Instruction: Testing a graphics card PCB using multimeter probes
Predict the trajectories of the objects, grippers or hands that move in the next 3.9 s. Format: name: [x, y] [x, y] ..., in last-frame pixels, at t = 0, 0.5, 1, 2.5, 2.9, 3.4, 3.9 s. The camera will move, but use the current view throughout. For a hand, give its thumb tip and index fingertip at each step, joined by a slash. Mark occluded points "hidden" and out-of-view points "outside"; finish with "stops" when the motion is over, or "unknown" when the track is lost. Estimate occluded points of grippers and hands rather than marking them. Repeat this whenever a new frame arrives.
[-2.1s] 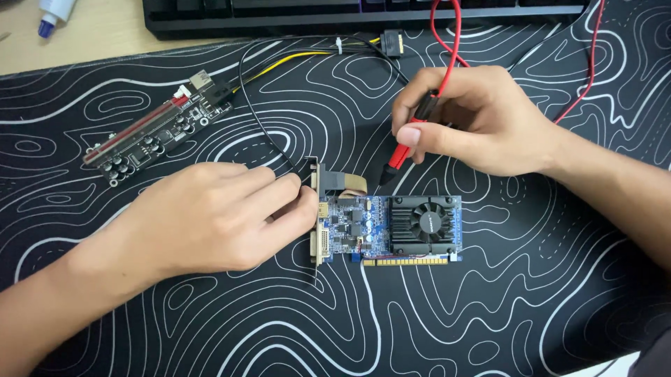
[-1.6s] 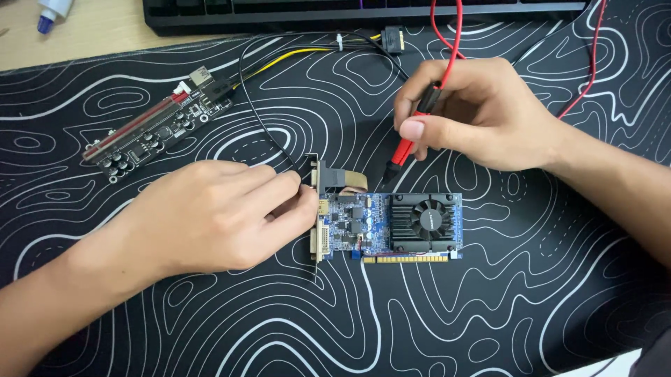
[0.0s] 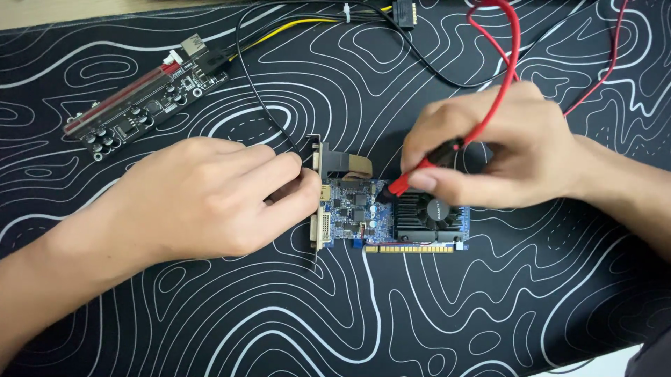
right hand: [411, 182]/[408, 167] [408, 180]/[405, 167] [405, 188]/[399, 173] [401, 190]/[398, 173] [400, 188]/[397, 173] [404, 199]/[402, 184] [396, 205]/[396, 189]

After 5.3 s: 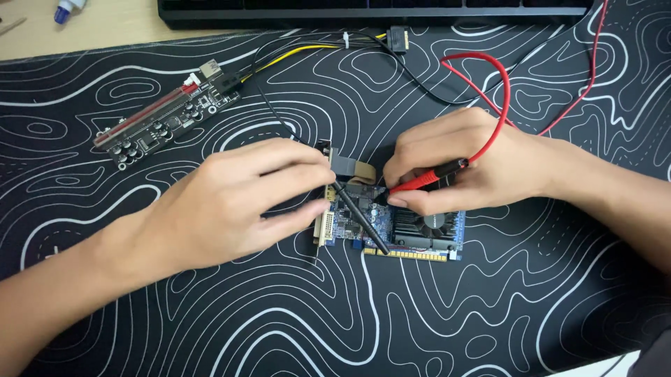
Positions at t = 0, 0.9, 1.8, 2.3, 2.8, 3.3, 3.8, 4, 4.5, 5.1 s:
red multimeter probe: [420, 181] [432, 151] [387, 170] [381, 167] stops
black multimeter probe: [354, 210] [309, 154] [296, 157] [273, 131] [276, 132] [284, 125] [272, 118] [269, 118] [286, 127] [292, 112]
blue graphics card with black fan: [391, 221] [392, 221] [388, 218] [377, 207] stops
left hand: [326, 203]/[332, 184] [304, 160]/[303, 144] [311, 164]/[312, 154] [295, 144]/[294, 135] [296, 148]/[297, 138] [299, 150]/[298, 134] [296, 142]/[292, 134] [290, 139]/[290, 137] [301, 147]/[294, 141] [303, 141]/[297, 140]
right hand: [392, 206]/[397, 194] [396, 174]/[384, 161] [389, 270]/[370, 172] [383, 251]/[354, 162] [384, 251]/[354, 164] [383, 249]/[355, 163] [384, 250]/[350, 164] stops

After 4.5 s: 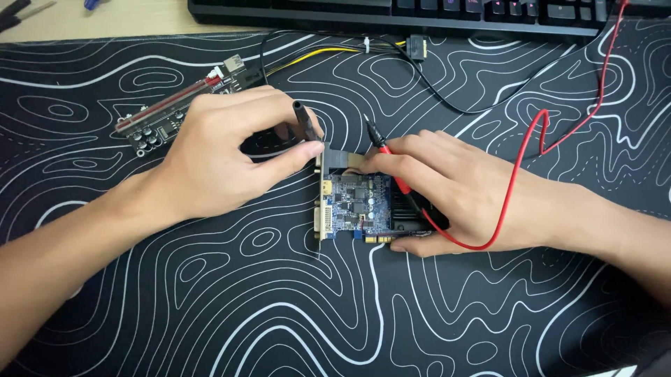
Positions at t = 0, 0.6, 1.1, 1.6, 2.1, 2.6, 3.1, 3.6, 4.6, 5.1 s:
red multimeter probe: [393, 170] [393, 169] [413, 155] [429, 147] [423, 149] [420, 151] [420, 149] stops
black multimeter probe: [307, 124] [313, 109] [321, 107] [320, 107] [318, 110] [320, 112] [321, 103] [301, 91] [312, 111] [314, 106]
left hand: [321, 144]/[314, 137] [323, 138]/[316, 137] [327, 138]/[314, 139] [326, 137]/[315, 141] [326, 140]/[313, 142] [325, 147]/[315, 139] [324, 143]/[313, 43] [321, 132]/[318, 101] [328, 140]/[321, 125] [328, 133]/[333, 128]
right hand: [393, 251]/[367, 164] [392, 252]/[365, 164] [406, 230]/[379, 142] [419, 155]/[406, 149] [412, 160]/[397, 152] stops

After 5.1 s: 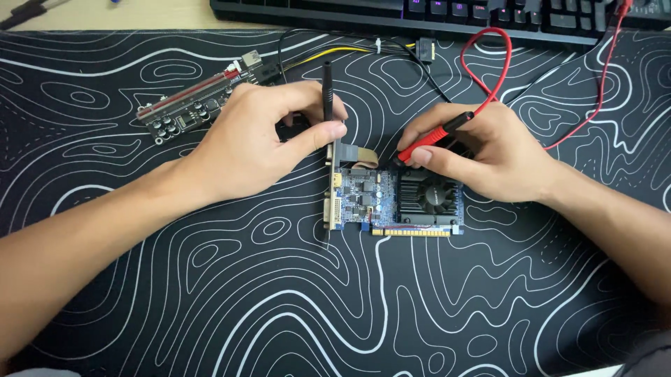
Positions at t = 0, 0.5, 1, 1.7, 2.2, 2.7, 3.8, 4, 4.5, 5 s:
red multimeter probe: [428, 140] [429, 135] [424, 131] [423, 134] [422, 128] [423, 132] hidden hidden hidden hidden
left hand: [340, 125]/[345, 122] [342, 124]/[345, 128] [340, 126]/[342, 130] [342, 129]/[340, 134] [340, 124]/[342, 120] [341, 127]/[343, 124] [339, 116]/[344, 111] [337, 115]/[342, 110] stops
right hand: [416, 153]/[404, 148] [418, 149]/[405, 141] [421, 135]/[411, 133] [423, 132]/[412, 133] [419, 136]/[407, 130] [420, 140]/[409, 137] outside outside outside outside

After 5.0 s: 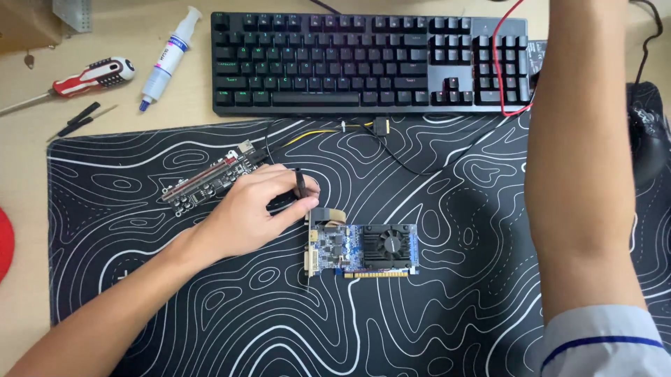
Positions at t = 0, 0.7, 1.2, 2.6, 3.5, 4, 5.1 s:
red multimeter probe: hidden [410, 175] [386, 192] [386, 188] [390, 186] [389, 192] [396, 193]
black multimeter probe: [302, 186] [307, 187] [306, 189] [333, 172] [295, 169] [297, 164] [300, 180]
left hand: [313, 201]/[319, 195] [319, 205]/[319, 197] [319, 205]/[314, 203] [331, 198]/[321, 187] [312, 195]/[315, 186] [313, 192]/[313, 186] [317, 202]/[311, 206]
right hand: [500, 3]/[496, 18] [395, 180]/[406, 184] [375, 200]/[378, 199] [375, 203]/[375, 200] [380, 194]/[382, 195] [382, 199]/[381, 198] [390, 200]/[387, 196]

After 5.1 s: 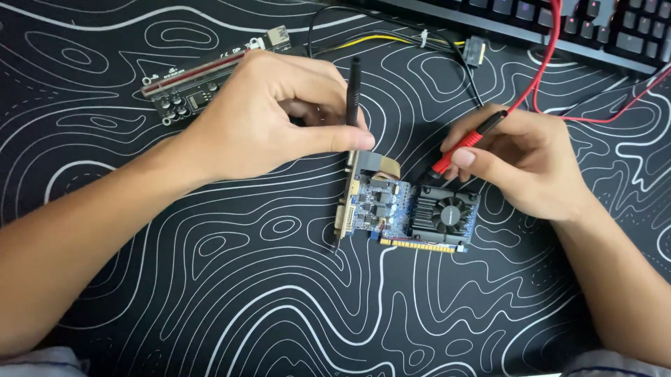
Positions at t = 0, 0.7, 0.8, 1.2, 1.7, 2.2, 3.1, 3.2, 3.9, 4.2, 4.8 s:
red multimeter probe: [462, 147] [462, 152] [461, 151] [456, 151] [457, 148] [457, 148] [456, 147] [458, 147] [460, 146] [468, 142] [490, 147]
black multimeter probe: [353, 103] [344, 144] [341, 137] [359, 178] [350, 194] [345, 195] [345, 186] [342, 177] [358, 173] [348, 159] [338, 130]
blue graphics card with black fan: [409, 213] [409, 213] [409, 213] [409, 213] [409, 213] [409, 213] [408, 212] [410, 213] [411, 211] [415, 203] [407, 191]
left hand: [372, 141]/[359, 144] [360, 172]/[351, 168] [360, 172]/[356, 164] [357, 185]/[368, 176] [359, 191]/[353, 189] [358, 192]/[359, 189] [368, 195]/[352, 189] [371, 195]/[358, 181] [382, 185]/[365, 176] [386, 169]/[375, 153] [382, 135]/[372, 127]
right hand: [453, 155]/[447, 148] [455, 159]/[450, 153] [454, 159]/[448, 155] [446, 165]/[440, 157] [446, 163]/[439, 159] [447, 164]/[440, 157] [445, 163]/[438, 161] [447, 165]/[439, 160] [450, 160]/[442, 157] [457, 151]/[453, 145] [475, 151]/[474, 150]

